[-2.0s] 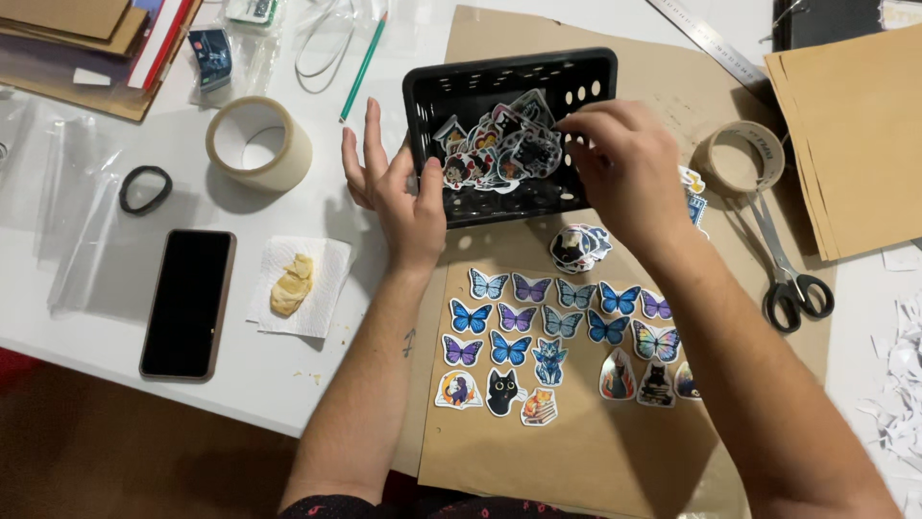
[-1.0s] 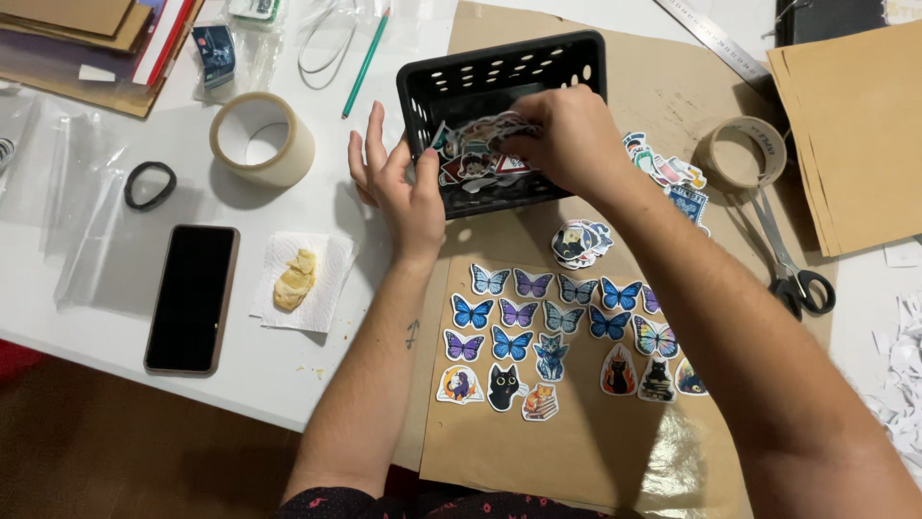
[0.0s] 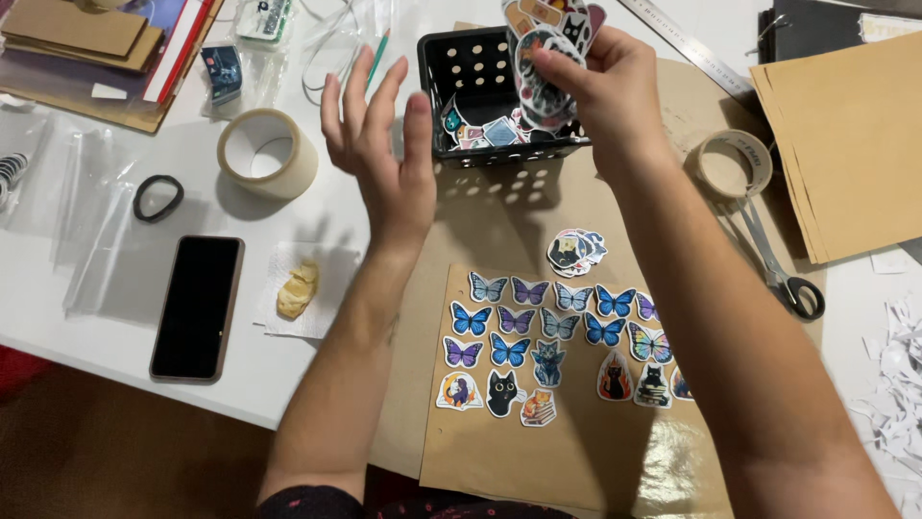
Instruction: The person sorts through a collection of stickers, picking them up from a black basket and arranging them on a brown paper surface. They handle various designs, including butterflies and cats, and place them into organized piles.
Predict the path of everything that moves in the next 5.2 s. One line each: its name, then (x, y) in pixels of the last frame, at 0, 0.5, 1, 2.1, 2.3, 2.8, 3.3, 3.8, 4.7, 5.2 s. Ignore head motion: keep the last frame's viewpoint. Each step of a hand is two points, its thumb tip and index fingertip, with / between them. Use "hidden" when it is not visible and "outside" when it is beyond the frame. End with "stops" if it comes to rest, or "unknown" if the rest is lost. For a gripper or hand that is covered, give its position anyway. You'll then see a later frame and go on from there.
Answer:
bunch of assorted stickers: (550, 55) (436, 235) (419, 221) (462, 221) (472, 226) (464, 225) (456, 224) (455, 220) (526, 208) (723, 160)
black and white lettered sticker: (547, 69) (450, 243) (443, 241) (568, 242) hidden hidden hidden hidden hidden hidden
round dark sticker with orange figure: hidden hidden (412, 232) (468, 229) (482, 235) (506, 208) (576, 226) (578, 217) hidden hidden
black cat sticker with red flowers: hidden (460, 274) (448, 267) (497, 261) (503, 272) (497, 266) (491, 258) (497, 258) (570, 244) (613, 235)
bandage-shaped sticker: (542, 12) (418, 216) (402, 204) (446, 207) (461, 212) (458, 239) (448, 237) (448, 236) (517, 221) (603, 209)
left hand: (418, 103)/(405, 66) (440, 262)/(442, 252) (429, 238)/(431, 234) (475, 245)/(464, 251) (494, 248)/(485, 247) (488, 237)/(479, 243) (482, 235)/(468, 241) (482, 232)/(468, 239) (553, 233)/(541, 233) (694, 186)/(679, 175)
right hand: (531, 55)/(540, 46) (419, 257)/(432, 232) (444, 253)/(459, 220) (551, 219)/(570, 203) (489, 246)/(513, 213) (505, 209)/(511, 198) (581, 217)/(604, 197) (511, 252)/(514, 231) (540, 220)/(545, 203) (704, 171)/(718, 163)

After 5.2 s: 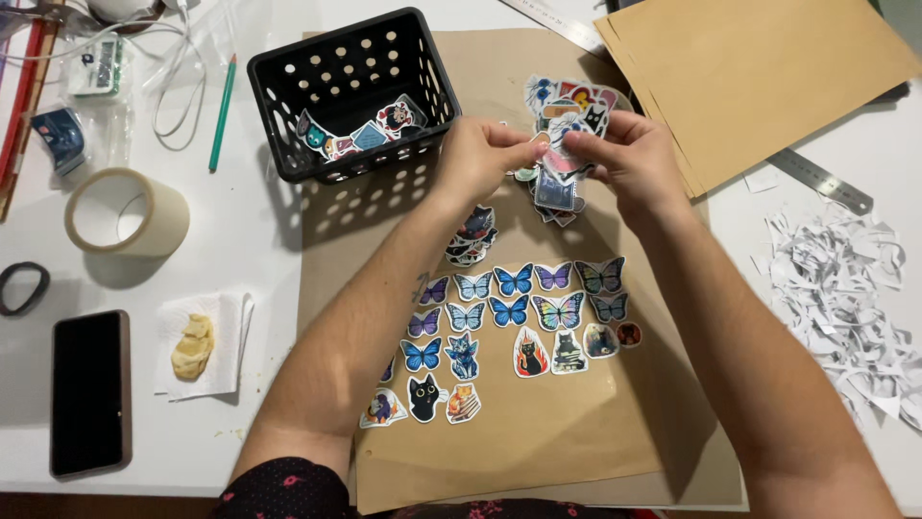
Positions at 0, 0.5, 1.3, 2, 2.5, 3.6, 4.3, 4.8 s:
bunch of assorted stickers: (572, 123) (583, 110) (629, 116) (421, 213) (350, 204) (339, 199) (349, 202) (333, 203)
bandage-shaped sticker: (468, 198) (544, 169) (552, 166) (538, 170) stops
white sticker with blue flowers: (566, 137) (587, 133) (621, 127) (422, 222) (371, 207) (452, 232) hidden hidden
pink and white sticker: (563, 160) (583, 158) (616, 155) (437, 249) (386, 232) (374, 207) (465, 216) hidden
white and dark green patterned sticker: hidden hidden hidden hidden hidden hidden (377, 214) (393, 206)
left hand: (554, 153)/(541, 145) (558, 126)/(541, 117) (561, 142)/(564, 120) (426, 232)/(426, 227) (375, 211)/(370, 216) (362, 210)/(357, 210) (372, 217)/(366, 210) (371, 213)/(364, 214)
right hand: (554, 138)/(569, 125) (595, 126)/(583, 97) (619, 133)/(624, 123) (405, 234)/(414, 208) (377, 212)/(392, 176) (436, 181)/(447, 172) (468, 217)/(483, 196) (387, 212)/(398, 187)

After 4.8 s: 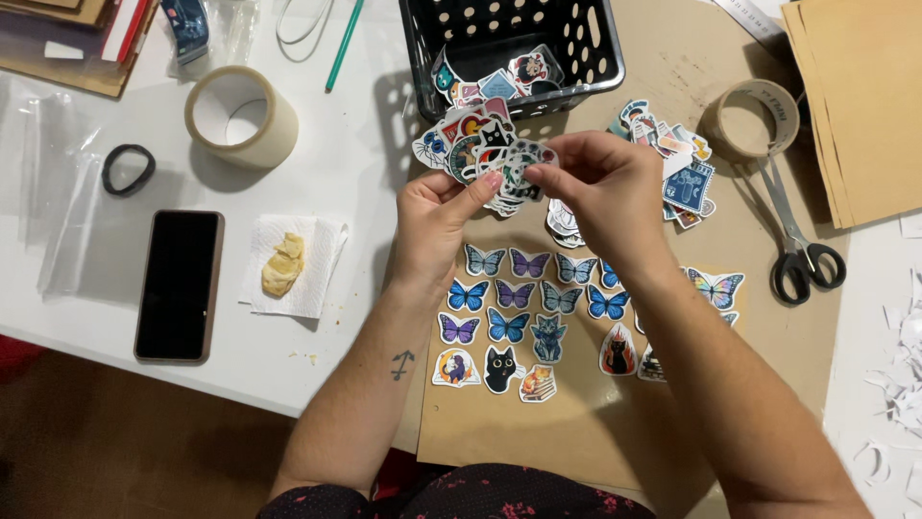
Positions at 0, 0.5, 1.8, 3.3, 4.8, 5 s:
bunch of assorted stickers: (470, 150) (454, 146) (465, 146) (469, 148) (422, 126) (431, 128)
white and dark green patterned sticker: (526, 167) (590, 190) (570, 226) hidden hidden hidden
orange cat on books sticker: hidden (494, 169) (541, 160) (591, 188) hidden hidden
mint green and white sticker: hidden hidden (503, 206) (496, 204) (478, 184) (498, 179)
black cat sticker with red and white swirls: hidden hidden hidden (504, 161) (447, 136) (459, 141)
left hand: (510, 169)/(495, 169) (480, 160)/(468, 160) (500, 175)/(485, 172) (500, 175)/(486, 177) (435, 138)/(419, 165) (447, 147)/(426, 172)
right hand: (517, 172)/(536, 148) (613, 180)/(610, 159) (543, 163)/(546, 152) (597, 191)/(605, 169) (464, 217)/(474, 162) (493, 207)/(503, 159)

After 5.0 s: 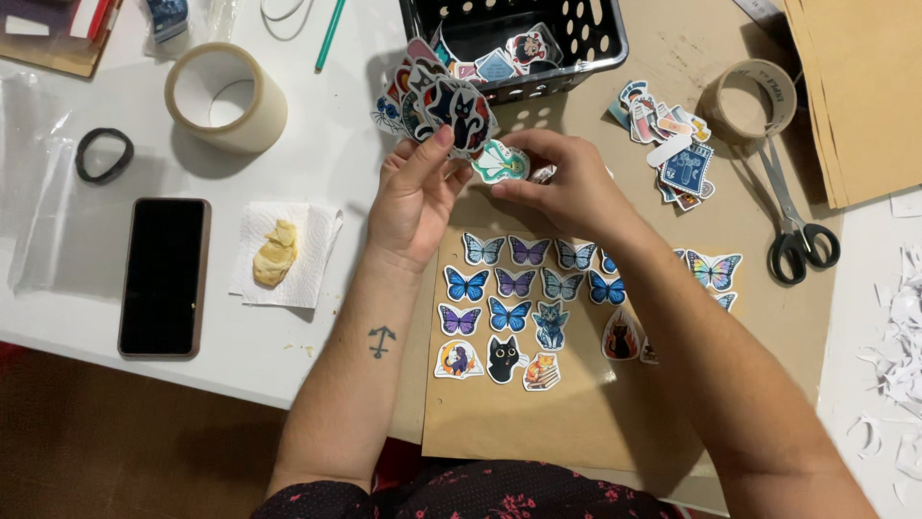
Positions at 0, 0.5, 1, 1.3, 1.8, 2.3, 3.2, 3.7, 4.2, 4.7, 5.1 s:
bunch of assorted stickers: (435, 104) (450, 110) (445, 113) (444, 112) (438, 108) (436, 117) (442, 115) (454, 120) (427, 109) (488, 138) (491, 141)
mint green and white sticker: (498, 161) (523, 167) (509, 175) (521, 183) (518, 170) (519, 171) (550, 171) (555, 175) (595, 158) (684, 117) (684, 117)
black cat sticker with red and white swirls: (464, 118) (483, 132) (480, 135) (476, 137) (471, 133) (473, 143) (477, 142) (487, 145) (462, 130) (526, 160) (530, 161)
left hand: (452, 124)/(429, 152) (468, 133)/(444, 149) (467, 136)/(444, 146) (460, 141)/(444, 143) (451, 136)/(441, 136) (453, 146)/(444, 140) (455, 148)/(448, 138) (468, 152)/(464, 140) (448, 139)/(438, 123) (512, 175)/(494, 177) (534, 168)/(519, 170)
right hand: (494, 191)/(503, 141) (495, 179)/(502, 151) (503, 177)/(501, 139) (515, 175)/(513, 170) (498, 207)/(525, 155) (529, 174)/(533, 176) (538, 196)/(557, 150) (554, 176)/(559, 173) (576, 170)/(590, 144) (692, 113)/(745, 87) (529, 168)/(552, 145)

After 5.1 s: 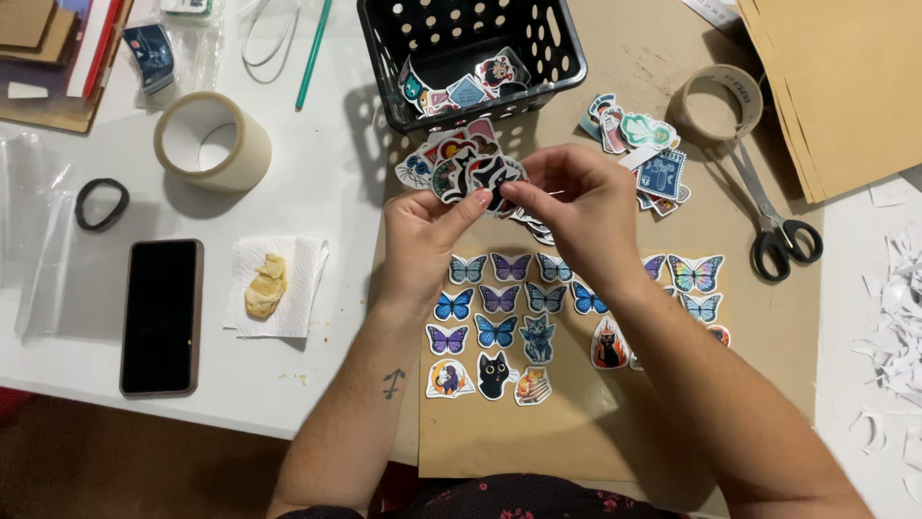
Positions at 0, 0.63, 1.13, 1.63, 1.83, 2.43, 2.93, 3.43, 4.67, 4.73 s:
black cat sticker with red and white swirls: (498, 183) (556, 182) hidden hidden hidden hidden hidden hidden hidden hidden
black cat sticker with red flowers: hidden (493, 180) (515, 175) (546, 186) hidden hidden hidden hidden hidden hidden
dark blue cat sticker: hidden hidden hidden (500, 192) (509, 196) (547, 183) hidden hidden hidden hidden
black cat in flames sticker: hidden hidden hidden (493, 167) (503, 172) (506, 182) (557, 159) hidden hidden hidden
black cat WHAT sticker: hidden (452, 168) (469, 173) (459, 171) (470, 176) (467, 174) stops
left hand: (501, 190)/(488, 193) (486, 188)/(472, 180) (504, 196)/(494, 172) (495, 190)/(484, 184) (513, 195)/(498, 192) (504, 190)/(490, 191) (486, 200)/(471, 203) (508, 191)/(488, 197) (498, 191)/(481, 192) (493, 191)/(477, 193)
right hand: (498, 189)/(519, 165) (540, 189)/(548, 161) (522, 169)/(533, 155) (554, 171)/(566, 161) (501, 201)/(521, 164) (548, 177)/(559, 161) (554, 161)/(556, 140) (504, 199)/(522, 173) (544, 177)/(551, 156) (557, 175)/(563, 156)

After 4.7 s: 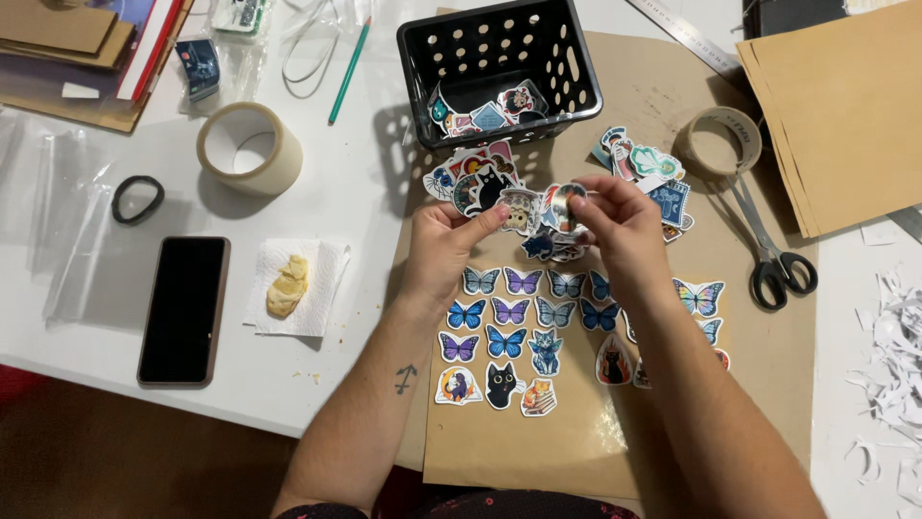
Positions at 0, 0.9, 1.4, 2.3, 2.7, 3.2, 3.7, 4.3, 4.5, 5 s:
bunch of assorted stickers: (478, 185) (482, 185) (478, 181) (495, 192) (490, 189) (492, 187) (503, 197) (504, 195) (517, 203) (511, 200)
pale cat sticker: (520, 212) (571, 211) (556, 228) hidden hidden hidden hidden hidden hidden hidden
black cat WHAT sticker: (488, 189) (503, 195) (503, 195) (554, 203) (556, 217) (555, 224) hidden hidden hidden hidden
big-eyed black cat sticker: hidden hidden hidden (515, 213) (521, 212) (571, 199) (566, 207) (560, 218) stops
round green portrait sticker: hidden hidden hidden (494, 197) (488, 195) (496, 198) (521, 209) (658, 171) (653, 171) hidden
pink and yellow heart sticker: hidden hidden hidden (511, 173) (505, 171) (508, 172) (531, 187) (529, 195) (542, 206) (641, 153)
left hand: (511, 212)/(495, 212) (501, 213)/(492, 221) (499, 210)/(492, 218) (508, 213)/(497, 234) (507, 210)/(491, 233) (504, 206)/(487, 236) (542, 221)/(531, 228) (515, 219)/(510, 220) (535, 223)/(529, 222) (534, 220)/(527, 217)
right hand: (570, 200)/(576, 183) (569, 202)/(578, 186) (559, 214)/(567, 197) (562, 214)/(566, 199) (551, 209)/(577, 190) (574, 200)/(591, 180) (528, 206)/(550, 186) (640, 164)/(673, 144) (538, 221)/(562, 180) (644, 160)/(660, 136)

